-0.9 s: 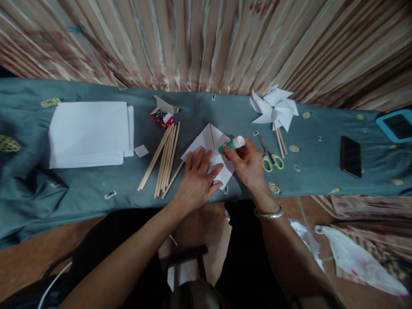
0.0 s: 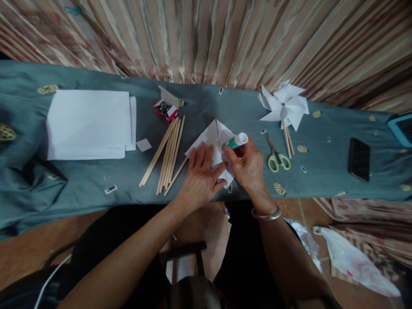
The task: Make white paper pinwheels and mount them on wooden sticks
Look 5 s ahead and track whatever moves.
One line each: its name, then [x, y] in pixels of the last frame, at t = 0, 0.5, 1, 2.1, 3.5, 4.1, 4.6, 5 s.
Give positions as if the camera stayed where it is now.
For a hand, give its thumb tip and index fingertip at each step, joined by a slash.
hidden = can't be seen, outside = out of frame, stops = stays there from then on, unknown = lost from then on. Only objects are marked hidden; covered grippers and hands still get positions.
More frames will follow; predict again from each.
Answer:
green and white glue stick: [235, 142] [232, 142] [230, 143] [234, 146] [256, 140] [251, 148] [223, 160] [217, 164]
translucent white glue stick cap: [144, 145] [144, 145] [144, 145] [144, 145] [144, 145] [142, 145] [184, 155] [185, 152]
left hand: [225, 183]/[226, 165] [225, 183]/[225, 166] [225, 184]/[225, 166] [224, 184]/[226, 164] [226, 183]/[229, 159] [147, 150]/[149, 137] [189, 162]/[186, 148] [187, 152]/[184, 146]
right hand: [223, 147]/[230, 145] [221, 148]/[228, 145] [220, 149]/[226, 145] [224, 153]/[229, 148] [249, 137]/[252, 138] [253, 143]/[249, 146] [227, 157]/[225, 155] [218, 167]/[220, 158]

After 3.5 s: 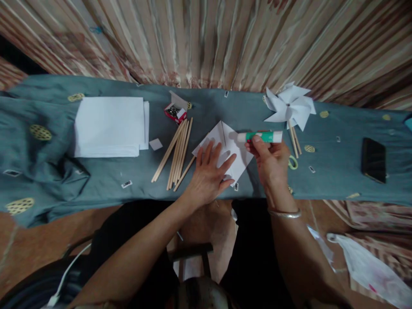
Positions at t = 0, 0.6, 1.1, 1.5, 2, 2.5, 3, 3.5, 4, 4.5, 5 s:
green and white glue stick: [260, 137] [256, 145] [228, 155] [223, 159] [220, 159] [208, 161] [186, 162] [154, 166] [145, 165] stops
translucent white glue stick cap: [156, 144] [154, 144] [192, 152] [194, 149] [196, 152] [192, 154] [171, 149] [153, 151] [149, 150] stops
left hand: [232, 181]/[234, 157] [158, 148]/[160, 137] [196, 159]/[194, 146] [195, 149]/[192, 144] [198, 154]/[194, 146] [197, 158]/[190, 145] [181, 158]/[172, 140] [158, 158]/[153, 147] [216, 177]/[226, 171] [220, 168]/[222, 169] [221, 168]/[223, 162]
right hand: [254, 135]/[256, 136] [257, 140]/[254, 143] [233, 153]/[230, 152] [224, 162]/[225, 154] [223, 159]/[223, 155] [214, 162]/[214, 158] [199, 167]/[193, 164] [240, 170]/[236, 160] [242, 175]/[231, 163] [235, 173]/[230, 163] [230, 161]/[229, 162]

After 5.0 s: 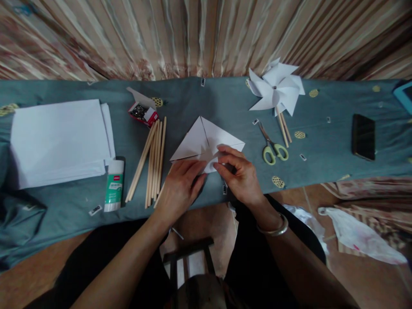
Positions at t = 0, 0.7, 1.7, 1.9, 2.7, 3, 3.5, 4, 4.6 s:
white paper square with diagonal cuts: [209, 151] [207, 149] [204, 146] [204, 146] [203, 146] [207, 149] [210, 152] [215, 157] [222, 169]
left hand: [205, 175]/[208, 167] [204, 173]/[207, 169] [203, 172]/[206, 169] [204, 172]/[207, 169] [204, 173]/[207, 170] [204, 173]/[207, 170] [204, 174]/[206, 166] [198, 174]/[205, 164] [229, 193]/[228, 186]
right hand: [215, 165]/[214, 166] [211, 158]/[213, 162] [211, 157]/[212, 161] [211, 157]/[211, 161] [211, 165]/[199, 154] [229, 146]/[223, 130] [225, 142]/[231, 132] [235, 149]/[240, 152] [244, 163]/[248, 176]

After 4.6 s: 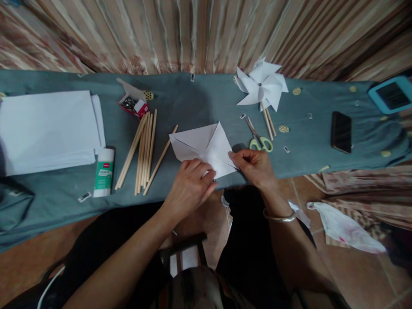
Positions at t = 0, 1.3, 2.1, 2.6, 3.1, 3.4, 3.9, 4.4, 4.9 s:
left hand: [215, 181]/[215, 175] [201, 185]/[204, 180] [204, 184]/[209, 177] [204, 183]/[208, 178] stops
right hand: [230, 154]/[235, 167] [217, 175]/[214, 175] [214, 167]/[213, 166] [212, 166]/[210, 165] [211, 167]/[210, 166] [210, 168]/[210, 164] [211, 169]/[206, 161] [209, 170]/[205, 160] [219, 164]/[207, 157]

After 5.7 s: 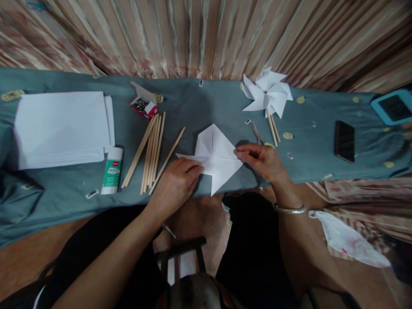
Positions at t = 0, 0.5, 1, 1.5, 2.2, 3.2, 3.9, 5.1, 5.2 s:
white paper square with diagonal cuts: [212, 159] [213, 156] [209, 150] [207, 147] [218, 162] [216, 164] stops
left hand: [198, 173]/[203, 170] [218, 182]/[220, 174] [205, 174]/[208, 173] [210, 170]/[208, 170] [216, 185]/[216, 182] stops
right hand: [237, 153]/[235, 150] [241, 152]/[241, 141] [239, 155]/[237, 148] [239, 158]/[236, 152] [229, 183]/[224, 181] [223, 166]/[220, 168] [219, 165]/[218, 167] stops

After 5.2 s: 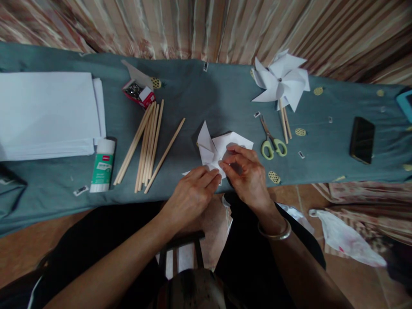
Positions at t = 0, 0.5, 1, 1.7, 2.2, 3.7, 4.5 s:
left hand: [215, 185]/[219, 179] [217, 188]/[223, 180] [217, 190]/[222, 184] [218, 188]/[222, 185] [217, 187]/[221, 186] [203, 172]/[209, 170] [221, 191]/[222, 184]
right hand: [222, 163]/[222, 165] [222, 166]/[219, 166] [222, 167]/[219, 167] [222, 168]/[215, 160] [220, 171]/[212, 158] [252, 153]/[250, 140] [246, 166]/[247, 164]

